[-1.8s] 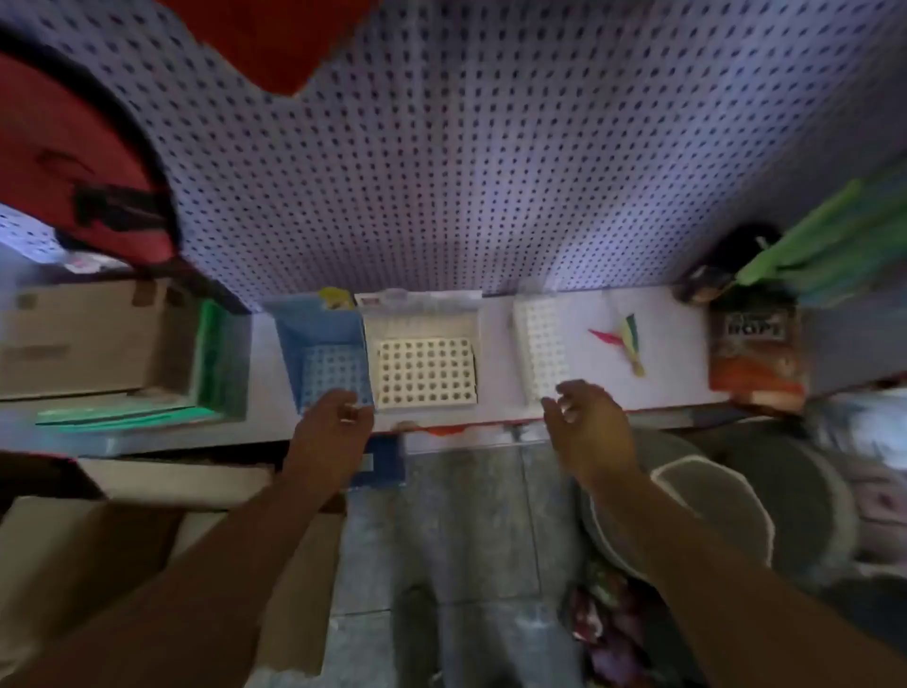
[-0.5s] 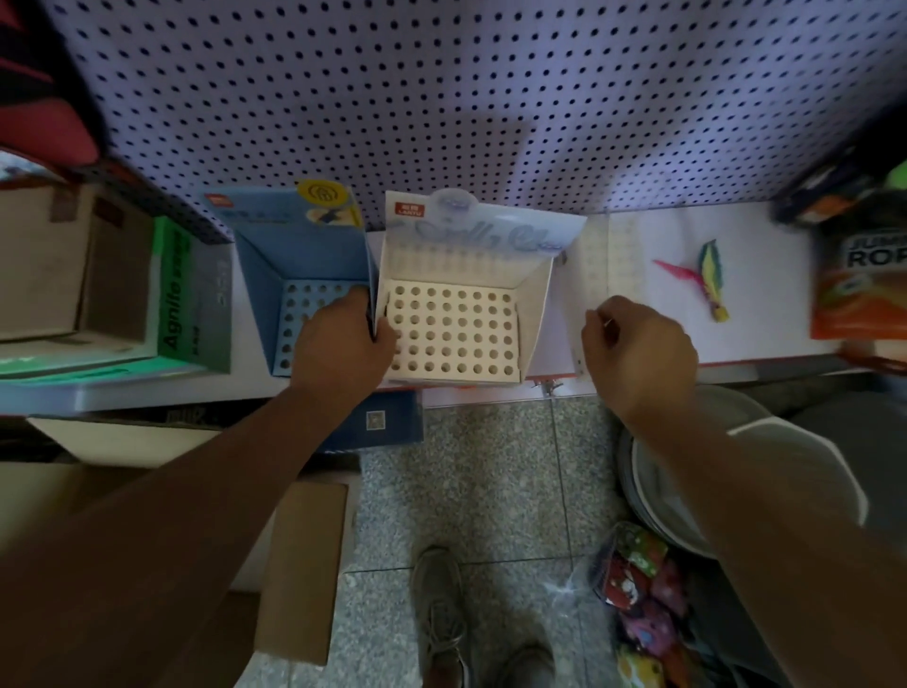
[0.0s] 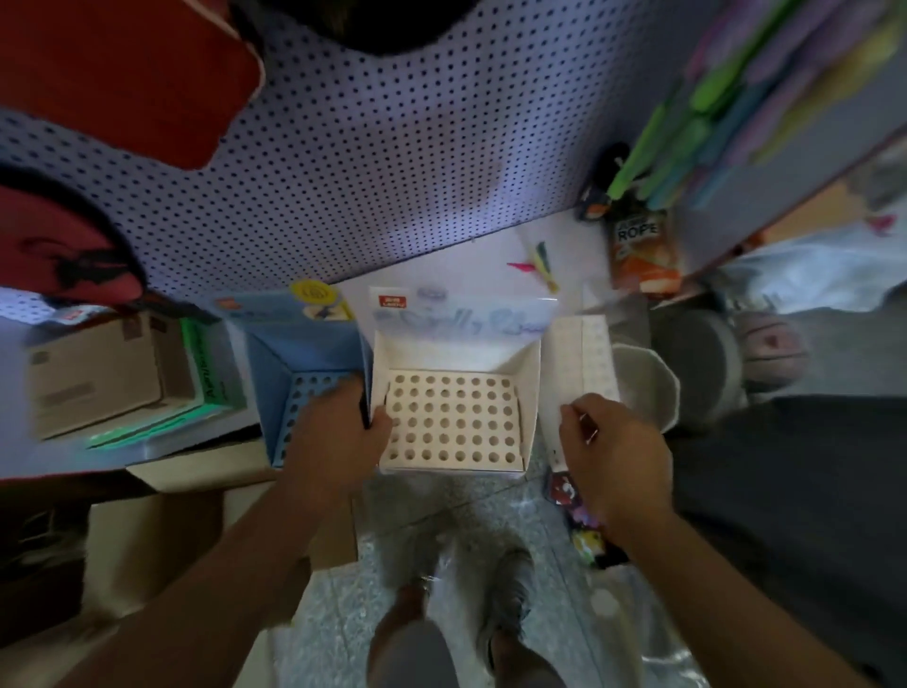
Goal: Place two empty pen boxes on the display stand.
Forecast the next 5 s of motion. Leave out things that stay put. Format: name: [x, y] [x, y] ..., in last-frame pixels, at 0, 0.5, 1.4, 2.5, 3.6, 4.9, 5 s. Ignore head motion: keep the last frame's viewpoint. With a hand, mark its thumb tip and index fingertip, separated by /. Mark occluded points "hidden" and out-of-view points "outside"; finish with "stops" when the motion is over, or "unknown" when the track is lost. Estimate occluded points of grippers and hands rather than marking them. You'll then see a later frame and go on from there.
blue pen display box: [302, 376] [521, 409] outside hidden hidden hidden hidden
white pen display box: [456, 386] [683, 612] outside hidden hidden hidden hidden
clear plastic pen holder: [582, 372] outside outside hidden hidden hidden hidden
left hand: [383, 400]/[377, 396] [559, 518]/[558, 514] outside unknown
right hand: [568, 410]/[571, 427] outside outside unknown

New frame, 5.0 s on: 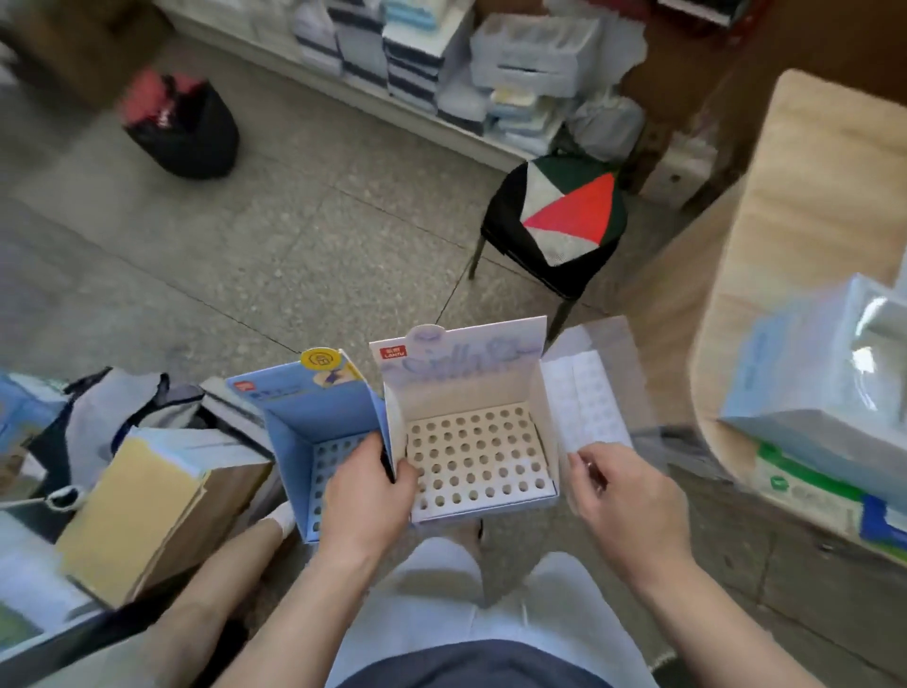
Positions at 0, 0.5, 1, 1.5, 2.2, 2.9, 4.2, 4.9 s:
blue pen display box: [316, 437] [168, 190] [39, 32] outside outside outside outside outside
white pen display box: [469, 423] [319, 191] [189, 43] outside outside outside outside outside
clear plastic pen holder: [588, 403] [432, 166] outside outside outside outside outside outside
left hand: [403, 455]/[400, 453] [265, 224]/[261, 227] [146, 78]/[143, 77] outside outside outside outside outside
right hand: [578, 464]/[583, 481] [426, 184]/[432, 194] outside outside outside outside outside outside

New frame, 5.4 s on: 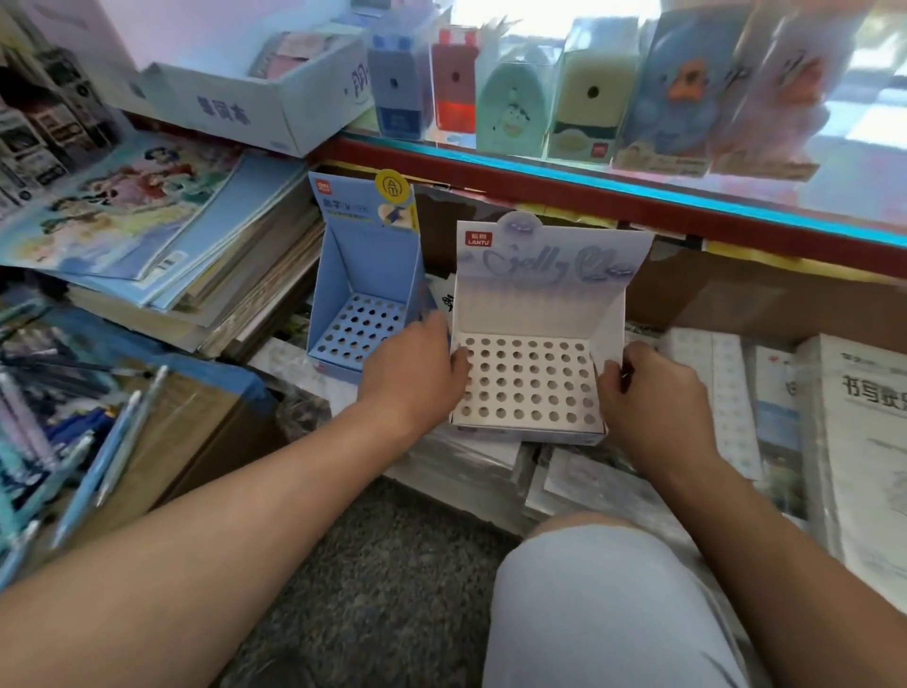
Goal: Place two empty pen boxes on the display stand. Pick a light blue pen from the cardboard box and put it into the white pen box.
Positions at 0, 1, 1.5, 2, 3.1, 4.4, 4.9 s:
blue pen display box: [363, 277] [363, 280] [344, 275] [309, 274] [293, 259] stops
white pen display box: [536, 333] [562, 320] [562, 320] [562, 320] [489, 298] [355, 333] hidden
left hand: [465, 341]/[443, 336] [322, 291]/[292, 272] [294, 319]/[294, 306] [268, 322]/[260, 308] [423, 322]/[419, 329] outside outside
right hand: [613, 361]/[623, 383] [378, 325]/[397, 304] [383, 301]/[395, 281] [351, 290]/[345, 255] [559, 325]/[557, 331] [105, 427]/[94, 375] outside

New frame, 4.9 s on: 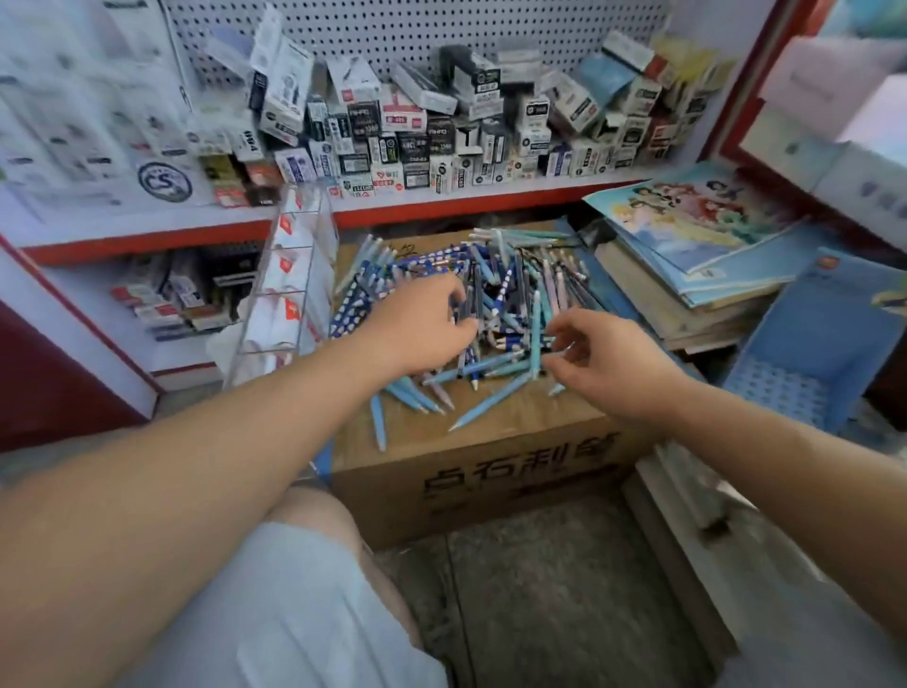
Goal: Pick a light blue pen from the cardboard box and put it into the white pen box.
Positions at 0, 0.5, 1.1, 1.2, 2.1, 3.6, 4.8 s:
pale pink pen: hidden [564, 300] [562, 305] [565, 304] [548, 282] [560, 305] [560, 305]
lilac pen: hidden hidden hidden hidden [466, 323] [442, 314] [442, 314]
left hand: [477, 319]/[463, 305] [467, 322]/[459, 318] [473, 321]/[473, 324] [473, 325]/[475, 327] [479, 312]/[470, 321] [439, 250]/[408, 232] [437, 371]/[382, 326]
right hand: [540, 355]/[544, 329] [563, 327]/[569, 330] [564, 315]/[574, 317] [572, 309]/[577, 313] [549, 289]/[559, 297] [502, 237]/[500, 236] [578, 372]/[599, 321]

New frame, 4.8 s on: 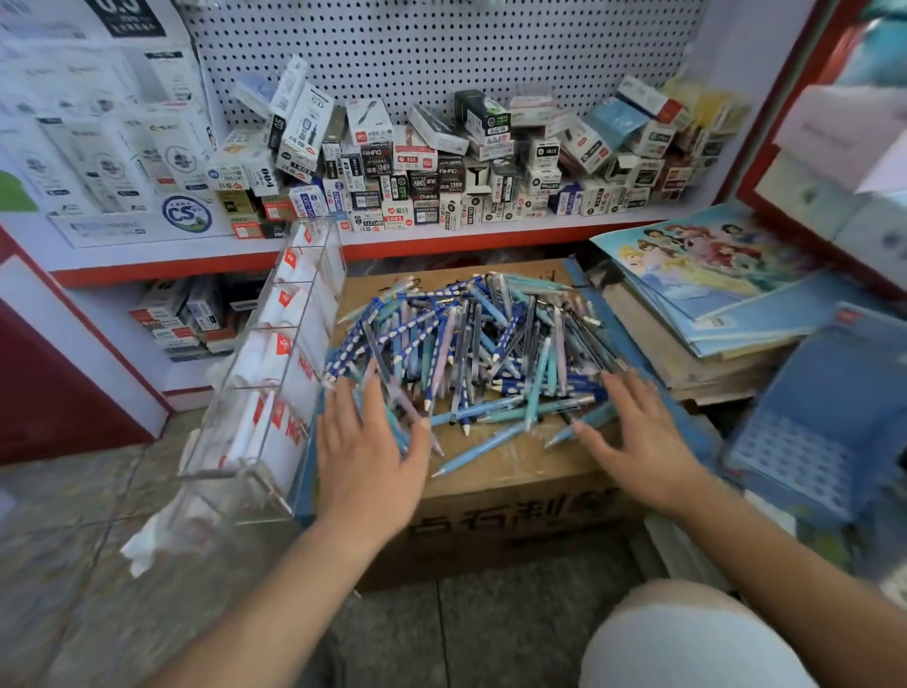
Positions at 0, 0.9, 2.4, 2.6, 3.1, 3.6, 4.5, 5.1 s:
bunch of light blue pens: hidden hidden [528, 426] [501, 413] [484, 397] [474, 394] [474, 381] [467, 391]
left hand: [422, 415]/[371, 366] [437, 404]/[381, 362] [534, 454]/[543, 450] [508, 438]/[512, 440] [501, 429]/[505, 419] [493, 416]/[504, 411] [489, 404]/[500, 398] [487, 413]/[488, 407]
right hand: [573, 423]/[600, 369] [542, 409]/[570, 353] [524, 398]/[529, 424] [591, 381]/[606, 401] [591, 422]/[609, 432] [506, 413]/[507, 423] [482, 413]/[497, 413] [539, 359]/[574, 383]

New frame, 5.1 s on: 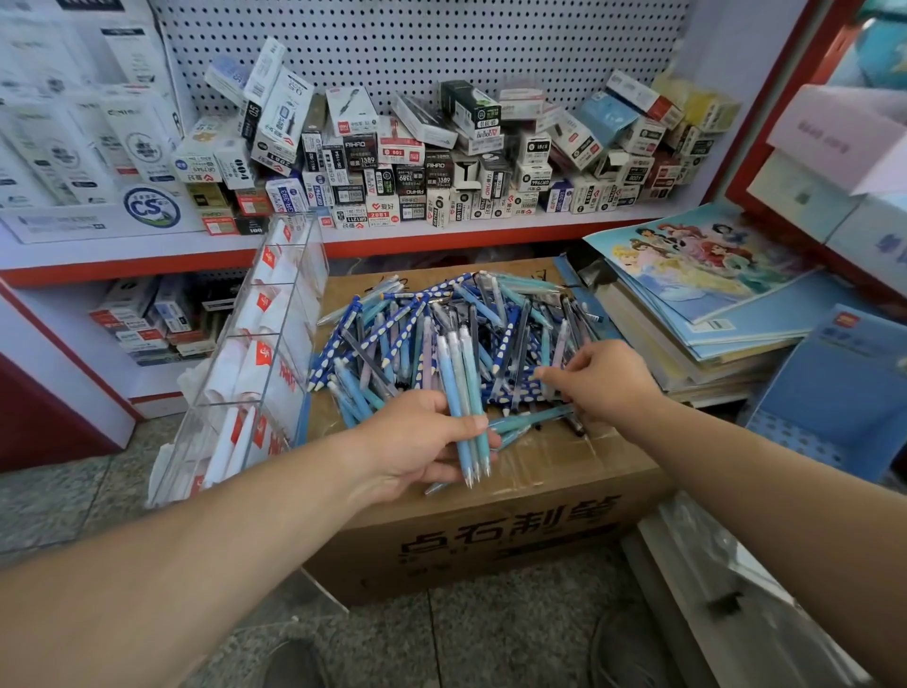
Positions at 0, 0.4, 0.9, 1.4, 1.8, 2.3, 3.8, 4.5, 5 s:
bunch of light blue pens: [463, 401] [459, 398] [468, 381] [458, 381] [474, 386] [486, 382] [902, 493] [897, 522] [892, 518]
pale pink pen: [558, 348] [558, 348] [558, 348] [558, 348] [558, 355] [571, 342] outside outside outside
left hand: [486, 425]/[486, 418] [480, 419]/[483, 411] [495, 407]/[498, 397] [490, 410]/[481, 396] [504, 414]/[493, 398] [513, 411]/[504, 396] outside outside outside
right hand: [537, 365]/[574, 390] [544, 382]/[565, 405] [494, 415]/[508, 423] [514, 380]/[525, 399] [539, 367]/[578, 379] [572, 369]/[575, 383] outside outside outside

